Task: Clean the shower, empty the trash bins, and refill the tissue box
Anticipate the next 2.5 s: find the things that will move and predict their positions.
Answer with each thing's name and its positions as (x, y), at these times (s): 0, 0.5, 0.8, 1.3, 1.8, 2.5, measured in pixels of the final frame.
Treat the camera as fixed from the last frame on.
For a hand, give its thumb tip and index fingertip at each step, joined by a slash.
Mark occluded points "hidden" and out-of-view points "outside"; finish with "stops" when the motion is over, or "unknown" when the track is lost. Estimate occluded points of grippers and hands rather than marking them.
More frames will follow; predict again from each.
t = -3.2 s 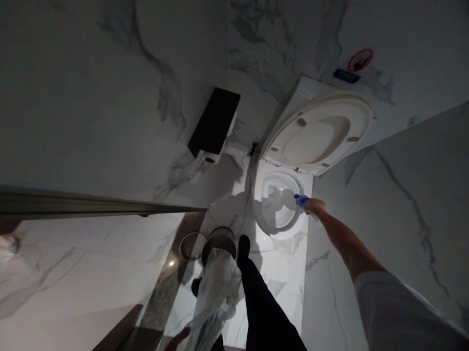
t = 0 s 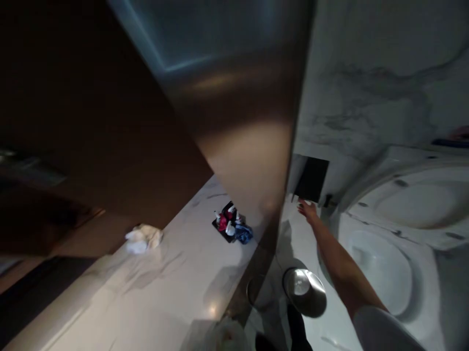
translucent plastic trash bag: hidden hidden (133, 292) (30, 275) outside hidden
small toilet paper roll: hidden hidden hidden (140, 233) outside outside

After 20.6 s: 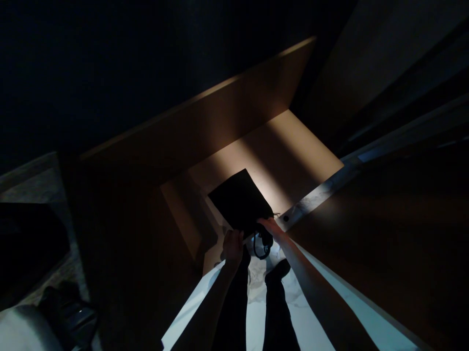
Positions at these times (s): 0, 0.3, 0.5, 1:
black drawstring pouch: (240, 203) (236, 205) (237, 200) (210, 216)
left hand: (239, 230)/(241, 235) (229, 201)/(232, 212) (221, 193)/(219, 207) (176, 152)/(193, 165)
right hand: (256, 220)/(258, 223) (256, 206)/(255, 208) (258, 198)/(258, 187) unknown

